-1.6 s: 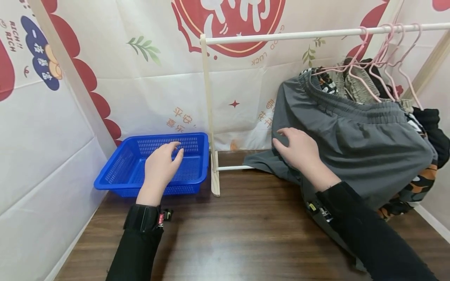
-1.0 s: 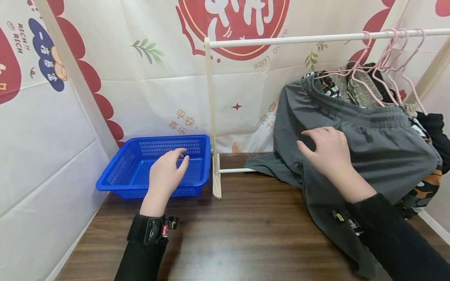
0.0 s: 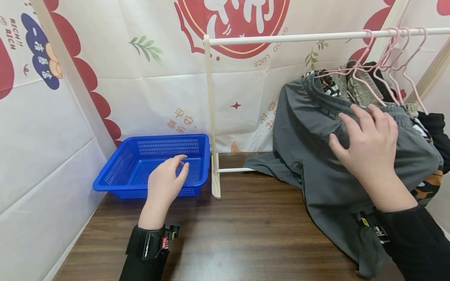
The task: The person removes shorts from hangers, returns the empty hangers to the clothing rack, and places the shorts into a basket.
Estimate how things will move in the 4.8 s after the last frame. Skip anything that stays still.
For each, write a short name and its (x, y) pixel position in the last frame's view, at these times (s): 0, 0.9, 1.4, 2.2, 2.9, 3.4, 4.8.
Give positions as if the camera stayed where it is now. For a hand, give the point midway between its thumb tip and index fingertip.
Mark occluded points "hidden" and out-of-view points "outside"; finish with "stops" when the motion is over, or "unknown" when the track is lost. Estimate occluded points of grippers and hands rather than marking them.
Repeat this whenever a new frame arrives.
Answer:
gray shorts: (337, 160) (337, 160) (339, 158) (335, 157) (327, 151) (319, 150) (307, 164)
pink hanger: (355, 87) (355, 87) (354, 87) (352, 88) (355, 79) (348, 81) (322, 122)
left hand: (195, 160) (193, 160) (192, 160) (190, 159) (191, 159) (190, 159) (184, 156)
right hand: (347, 123) (395, 112) (400, 114) (395, 111) (402, 105) (398, 106) (370, 141)

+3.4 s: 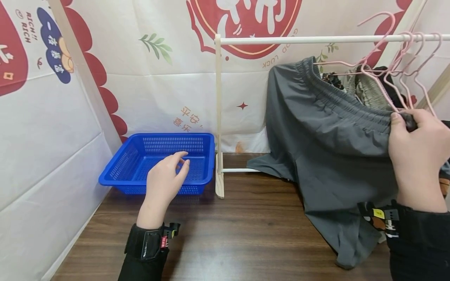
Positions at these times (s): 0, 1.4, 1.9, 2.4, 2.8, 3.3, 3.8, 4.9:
gray shorts: (332, 152) (318, 167) (312, 173) (307, 177) (302, 177) (292, 183) (282, 189) (262, 196)
pink hanger: (359, 84) (330, 124) (318, 133) (303, 140) (300, 142) (290, 146) (282, 151) (267, 155)
left hand: (196, 157) (190, 154) (192, 154) (194, 155) (195, 152) (205, 153) (215, 159) (212, 166)
right hand: (410, 111) (379, 146) (372, 148) (359, 150) (359, 152) (349, 155) (341, 157) (306, 158)

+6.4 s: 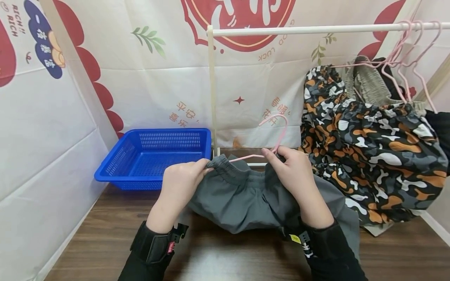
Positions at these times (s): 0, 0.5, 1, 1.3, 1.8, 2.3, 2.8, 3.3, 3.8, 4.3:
gray shorts: (253, 199) (252, 199) (252, 199) (250, 200) (251, 199) (250, 199) (255, 197) (258, 198) (267, 206) (264, 207)
pink hanger: (273, 161) (272, 160) (264, 162) (263, 165) (273, 166) (284, 164) (291, 161) (294, 159) (294, 160) (288, 163)
left hand: (218, 166) (221, 160) (229, 165) (224, 170) (223, 171) (214, 171) (211, 167) (204, 165) (206, 165) (217, 164)
right hand: (275, 155) (274, 153) (267, 156) (264, 157) (274, 156) (284, 154) (293, 151) (302, 146) (301, 145) (292, 149)

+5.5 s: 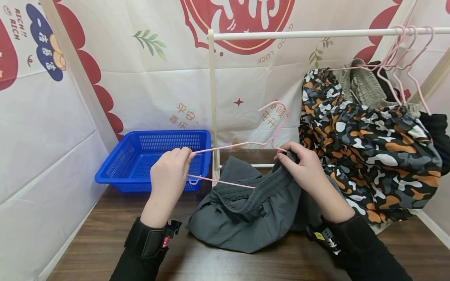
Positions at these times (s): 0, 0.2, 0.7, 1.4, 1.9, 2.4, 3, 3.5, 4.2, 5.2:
pink hanger: (271, 158) (263, 154) (254, 149) (245, 145) (237, 142) (233, 139) (237, 135) (245, 141) (257, 147) (289, 141)
left hand: (199, 155) (193, 154) (185, 149) (175, 147) (166, 146) (162, 145) (164, 145) (174, 146) (188, 148) (194, 147)
right hand: (285, 153) (287, 153) (293, 155) (304, 159) (311, 160) (316, 163) (321, 147) (310, 152) (326, 164) (363, 163)

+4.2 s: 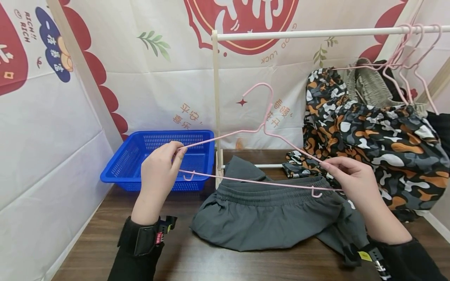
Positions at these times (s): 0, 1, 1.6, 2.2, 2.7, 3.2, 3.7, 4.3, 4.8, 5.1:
pink hanger: (260, 147) (292, 141) (325, 128) (339, 105) (346, 91) (350, 82) (345, 85) (340, 86) (333, 90) (335, 90)
left hand: (192, 148) (198, 147) (201, 149) (204, 151) (206, 151) stops
right hand: (330, 164) (368, 163) (405, 156) (406, 140) (410, 128) (406, 118) (397, 120) (389, 119) (382, 122) (385, 124)

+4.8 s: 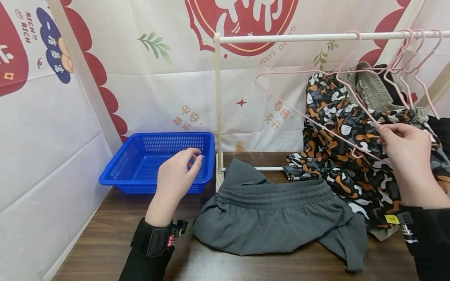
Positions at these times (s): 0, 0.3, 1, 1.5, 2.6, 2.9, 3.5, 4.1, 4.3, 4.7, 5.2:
left hand: (208, 155) (209, 155) (207, 155) (206, 155) (209, 156) (221, 164) (249, 176) (271, 195) (274, 200) (279, 214) (276, 221)
right hand: (383, 126) (386, 127) (394, 130) (402, 135) (366, 147) (347, 153) (322, 160) (311, 166) (310, 168) (309, 170) (308, 172)

